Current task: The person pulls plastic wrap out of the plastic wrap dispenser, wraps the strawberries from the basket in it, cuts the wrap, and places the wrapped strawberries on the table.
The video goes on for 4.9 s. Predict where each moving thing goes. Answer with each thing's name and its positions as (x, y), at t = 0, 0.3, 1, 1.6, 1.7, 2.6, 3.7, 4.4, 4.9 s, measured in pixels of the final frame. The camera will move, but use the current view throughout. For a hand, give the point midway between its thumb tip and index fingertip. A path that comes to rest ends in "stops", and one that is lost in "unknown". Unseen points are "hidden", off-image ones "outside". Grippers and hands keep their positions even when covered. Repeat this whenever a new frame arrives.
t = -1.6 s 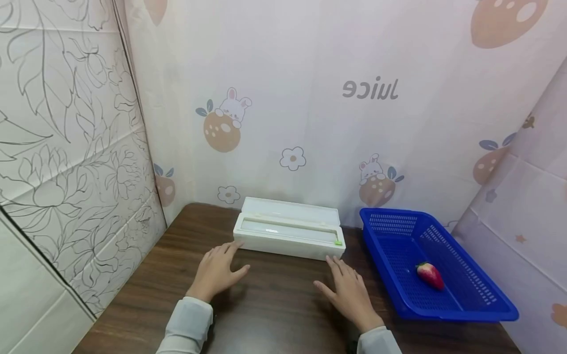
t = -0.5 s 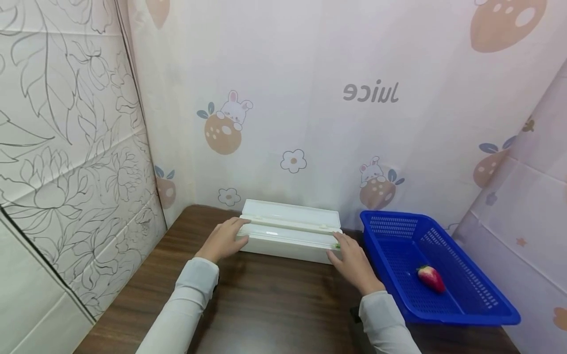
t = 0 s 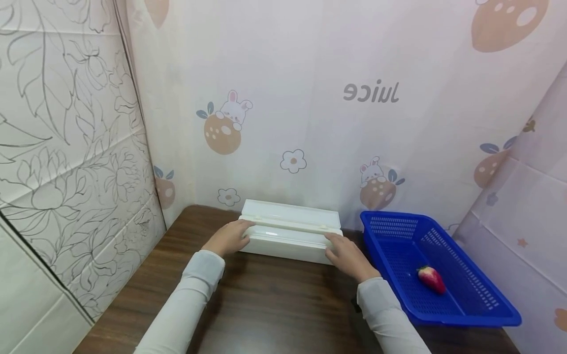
right hand: (334, 243) (335, 245) (336, 246) (336, 245) (337, 246) (339, 241) (339, 241) (339, 234) (342, 230)

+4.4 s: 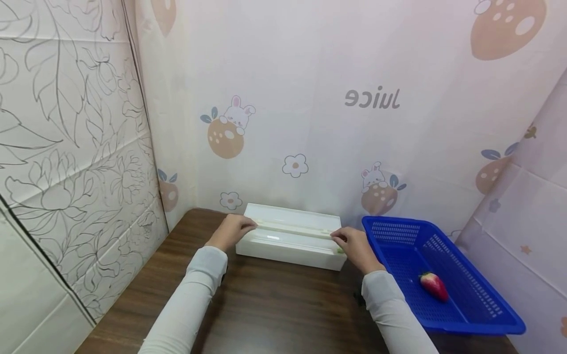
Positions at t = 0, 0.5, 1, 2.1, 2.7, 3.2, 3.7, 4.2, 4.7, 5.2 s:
clear plastic wrap sheet: (292, 235) (292, 233) (292, 231) (294, 224) (294, 223) (294, 221) (294, 221) (295, 219) stops
left hand: (264, 229) (263, 222) (263, 219) (262, 209) (261, 206) (262, 202) (262, 200) (262, 197) (261, 193) (259, 191)
right hand: (341, 238) (343, 234) (345, 230) (349, 221) (350, 218) (351, 215) (352, 212) (353, 210) (354, 207) (355, 205)

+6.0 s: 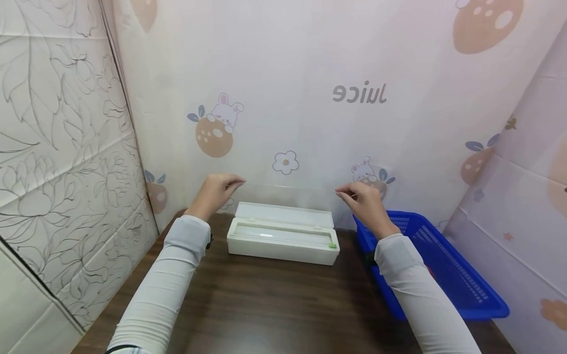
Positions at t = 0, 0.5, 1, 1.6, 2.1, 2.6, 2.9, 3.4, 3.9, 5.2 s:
clear plastic wrap sheet: (286, 208) (288, 208) (288, 207) (288, 205) (288, 202) (288, 201) (288, 200) (288, 197) (289, 195) (290, 191)
left hand: (251, 183) (251, 181) (251, 179) (250, 173) (250, 169) (249, 166) (249, 165) (248, 161) (248, 156) (247, 148)
right hand: (347, 193) (348, 191) (348, 189) (348, 184) (349, 179) (350, 176) (350, 174) (351, 171) (353, 166) (355, 157)

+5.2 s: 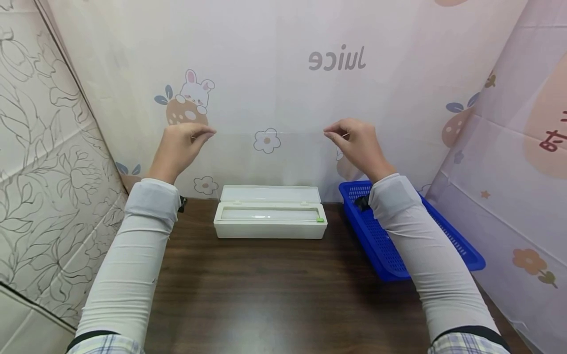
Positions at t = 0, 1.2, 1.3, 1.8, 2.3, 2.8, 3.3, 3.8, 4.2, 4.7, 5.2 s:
clear plastic wrap sheet: (270, 172) (270, 169) (270, 169) (271, 170) (271, 175) (270, 182) (270, 192) (270, 202) (271, 209) (272, 222) (273, 244)
left hand: (220, 130) (219, 124) (219, 124) (217, 130) (214, 139) (211, 152) (205, 170) (203, 187) (203, 200) (205, 223) (213, 258)
right hand: (335, 131) (337, 127) (337, 127) (339, 129) (343, 140) (347, 151) (351, 163) (355, 180) (356, 194) (357, 212) (348, 249)

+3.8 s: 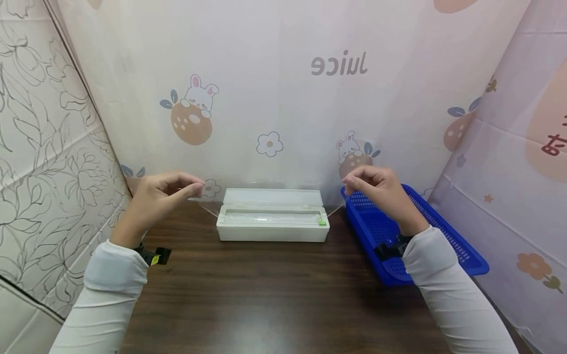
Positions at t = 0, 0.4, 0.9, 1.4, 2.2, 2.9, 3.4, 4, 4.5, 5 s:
clear plastic wrap sheet: (273, 204) (273, 211) (274, 223) (275, 246) (272, 267) (271, 273) (271, 277) stops
left hand: (208, 189) (207, 201) (208, 224) (217, 259) (224, 310) (222, 327) (223, 330) (220, 330) (219, 312) (222, 275)
right hand: (357, 183) (358, 196) (359, 214) (350, 251) (337, 307) (336, 327) (337, 331) (334, 329) (331, 324) (330, 286)

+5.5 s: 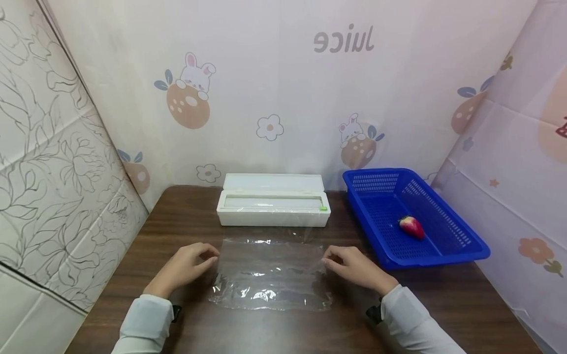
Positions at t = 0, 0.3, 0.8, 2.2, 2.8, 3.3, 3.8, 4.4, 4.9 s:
red strawberry: (411, 227) (411, 227) (411, 227) (411, 227) (411, 228) (409, 226) (409, 224) (410, 217) (404, 209)
left hand: (224, 259) (226, 259) (229, 260) (220, 256) (214, 255) (210, 254) (206, 257) (213, 255) (219, 257)
right hand: (332, 264) (335, 258) (360, 227) (407, 210) (415, 219) (415, 228) (416, 223) (414, 220) (412, 211)

